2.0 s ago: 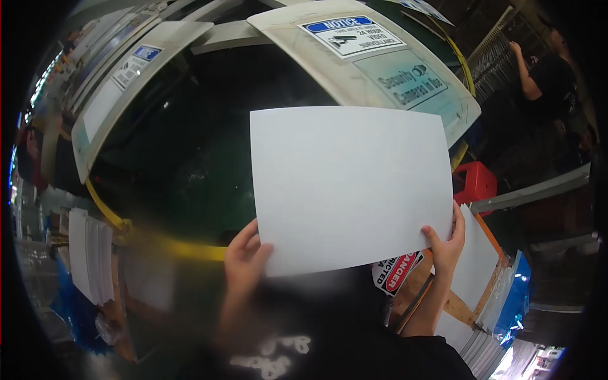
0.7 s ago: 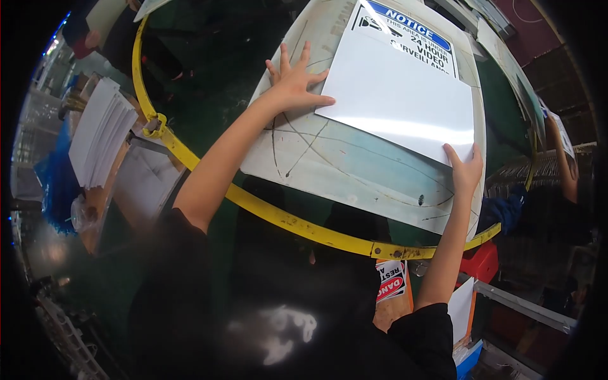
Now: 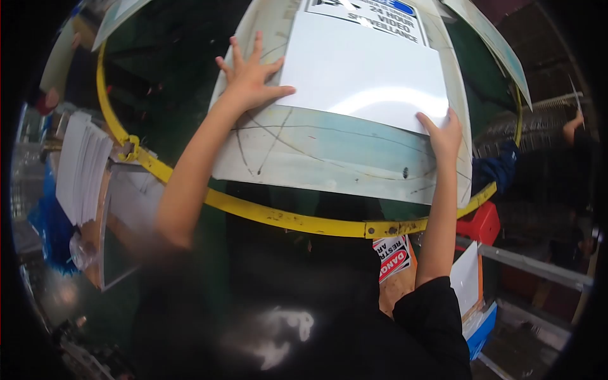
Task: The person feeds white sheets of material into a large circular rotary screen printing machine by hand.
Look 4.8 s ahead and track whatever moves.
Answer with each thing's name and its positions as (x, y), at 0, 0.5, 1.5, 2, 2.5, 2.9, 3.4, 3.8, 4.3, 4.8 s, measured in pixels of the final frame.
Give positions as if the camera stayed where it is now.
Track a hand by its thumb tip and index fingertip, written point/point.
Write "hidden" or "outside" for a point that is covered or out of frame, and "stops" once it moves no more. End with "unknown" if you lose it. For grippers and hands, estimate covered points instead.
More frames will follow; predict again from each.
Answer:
white glossy sheet: (366, 76) (359, 78) outside stops
white glossy sheet: (465, 277) (465, 277) (465, 277) (457, 263) (446, 243) (431, 219) (421, 221) (407, 202) (374, 183) (379, 63)
left hand: (291, 94)/(280, 62) (290, 94)/(281, 62) (315, 96)/(302, 58) unknown
right hand: (419, 115)/(447, 109) (416, 117)/(447, 113) (439, 276)/(450, 258) unknown

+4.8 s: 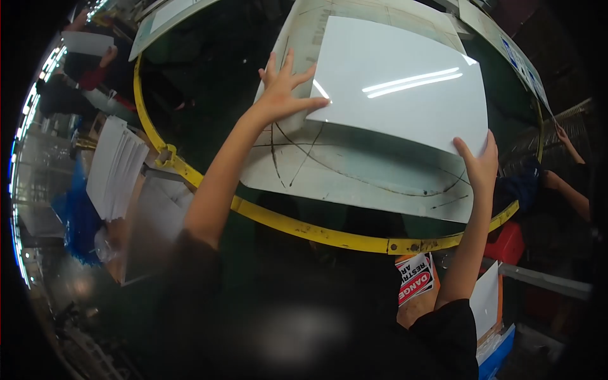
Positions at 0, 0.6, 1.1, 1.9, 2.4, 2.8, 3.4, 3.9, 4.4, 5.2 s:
white glossy sheet: (399, 85) (391, 92) (390, 96) (391, 100) (396, 101) (410, 115) stops
white glossy sheet: (485, 299) (485, 299) (485, 299) (485, 299) (485, 299) (485, 299) (478, 312) (500, 332) (477, 296) (417, 193)
left hand: (326, 110)/(314, 70) (324, 117)/(312, 84) (322, 118)/(313, 82) (324, 117)/(325, 84) (326, 118)/(328, 90) (328, 124)/(329, 96) (362, 277)/(371, 274) (403, 321)/(412, 315) outside/(436, 358) (322, 217)/(316, 194)
right hand: (457, 139)/(485, 130) (442, 130)/(468, 121) (439, 133)/(461, 126) (438, 141)/(452, 136) (441, 146)/(451, 140) (463, 216)/(472, 201) (451, 316)/(464, 300) (487, 364)/(497, 358) outside (471, 276)/(487, 266)

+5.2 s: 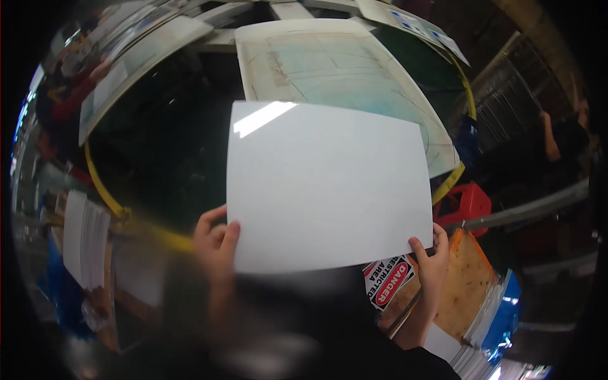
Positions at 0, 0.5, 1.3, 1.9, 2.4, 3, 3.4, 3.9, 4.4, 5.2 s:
white glossy sheet: (328, 185) (276, 132) (258, 110) (274, 110) (276, 116) (116, 86) stops
white glossy sheet: (443, 344) (443, 344) (443, 344) (443, 344) (443, 344) (443, 344) (422, 357) (429, 360) (482, 371) (427, 255)
left hand: (236, 223)/(228, 207) (241, 165)/(239, 150) (234, 156)/(223, 129) (233, 158)/(222, 128) (232, 153)/(223, 125) (249, 159)/(241, 125) (318, 273)/(324, 254) (335, 287)/(344, 273) (365, 310)/(377, 295) (328, 286)/(326, 275)
right hand: (414, 239)/(430, 225) (384, 162)/(402, 154) (349, 128)/(371, 120) (347, 131)/(371, 124) (349, 136)/(373, 125) (403, 220)/(407, 201) (414, 328)/(429, 318) (421, 324)/(431, 323) (470, 296)/(465, 312) (479, 278)/(490, 266)

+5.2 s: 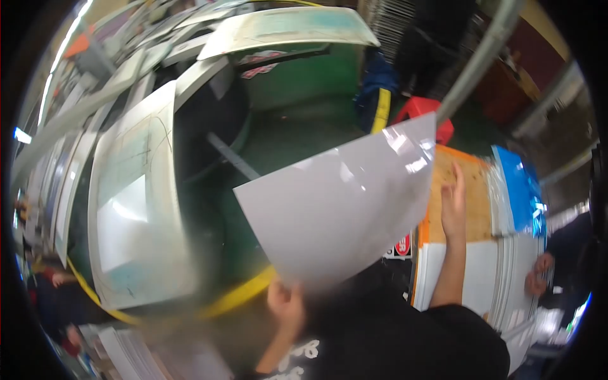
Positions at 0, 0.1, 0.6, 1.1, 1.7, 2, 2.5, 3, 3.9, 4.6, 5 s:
white glossy sheet: (337, 209) (333, 205) (267, 177) (198, 149) (192, 163) (194, 162) (202, 163) stops
white glossy sheet: (451, 275) (451, 275) (451, 275) hidden hidden hidden hidden hidden (460, 275) (437, 279) (168, 366)
left hand: (297, 281)/(290, 273) (288, 280)/(277, 272) (239, 252)/(223, 243) (186, 216)/(163, 196) (182, 224)/(162, 206) (182, 223)/(163, 206) (182, 223)/(161, 206) (181, 224)/(166, 206) (236, 264)/(236, 249) (320, 283)/(321, 268) (373, 281)/(371, 253)
right hand: (440, 185)/(449, 164) (423, 187)/(431, 170) (364, 175)/(376, 148) (260, 126)/(274, 102) (237, 143)/(251, 114) (239, 143)/(253, 117) (241, 147)/(254, 120) (249, 154)/(255, 141) (427, 258)/(435, 246) (448, 212)/(454, 224) (342, 234)/(351, 169)

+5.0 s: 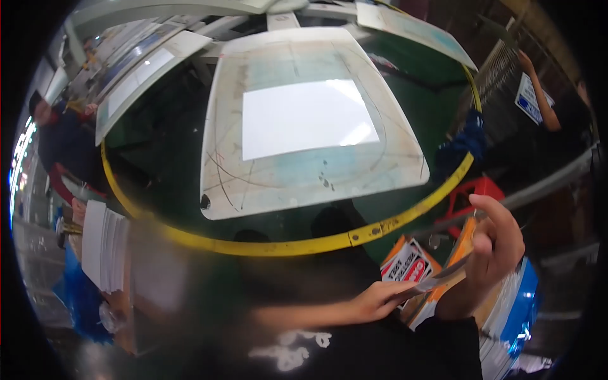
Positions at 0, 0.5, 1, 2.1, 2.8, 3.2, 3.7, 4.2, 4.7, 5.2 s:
white glossy sheet: (439, 278) (412, 206) (374, 200) (320, 109) (307, 115) stops
white glossy sheet: hidden (462, 325) (462, 325) hidden hidden hidden hidden hidden hidden (442, 344)
left hand: (402, 302)/(417, 278) (355, 252)/(345, 229) (316, 239)/(299, 219) (261, 148)/(250, 125) (254, 149)/(243, 130) (254, 151)/(243, 130) (253, 152)/(242, 130) (251, 149)/(241, 126) (273, 164)/(263, 136) (350, 280)/(353, 268)
right hand: (472, 239)/(482, 202) (473, 216)/(486, 208) (447, 216)/(456, 202) (369, 126)/(393, 112) (351, 127)/(373, 111) (350, 127)/(373, 112) (349, 128)/(370, 114) (351, 129)/(369, 115) (405, 207)/(411, 186) (427, 319)/(445, 306)

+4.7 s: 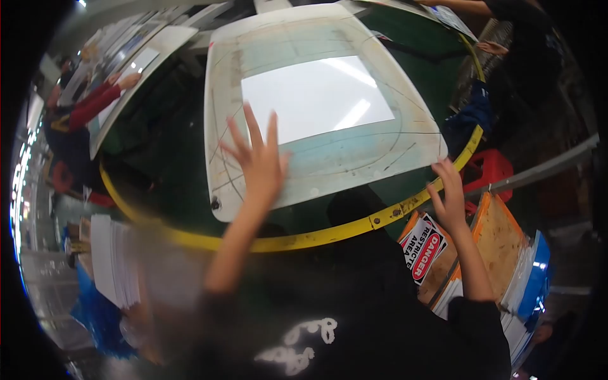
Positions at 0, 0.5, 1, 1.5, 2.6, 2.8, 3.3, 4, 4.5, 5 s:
white glossy sheet: hidden (468, 324) (471, 327) (473, 325) (440, 202) (432, 231) (426, 215) (452, 190) (452, 193) (443, 191)
left hand: (285, 154)/(271, 125) (384, 275)/(388, 263) (376, 277)/(381, 266) (377, 271)/(383, 260) (376, 256)/(378, 241) (371, 269)/(372, 256) (347, 264)/(341, 243) (346, 270)/(334, 237) (340, 271)/(332, 239) (338, 273)/(331, 248)
right hand: (430, 189)/(435, 167) (451, 299)/(468, 285) (463, 293)/(473, 290) (477, 284)/(477, 293) (535, 206)/(527, 175) (509, 196)/(493, 185) (507, 189)/(497, 170) (505, 188)/(502, 174) (501, 189)/(501, 176) (494, 184)/(495, 173)

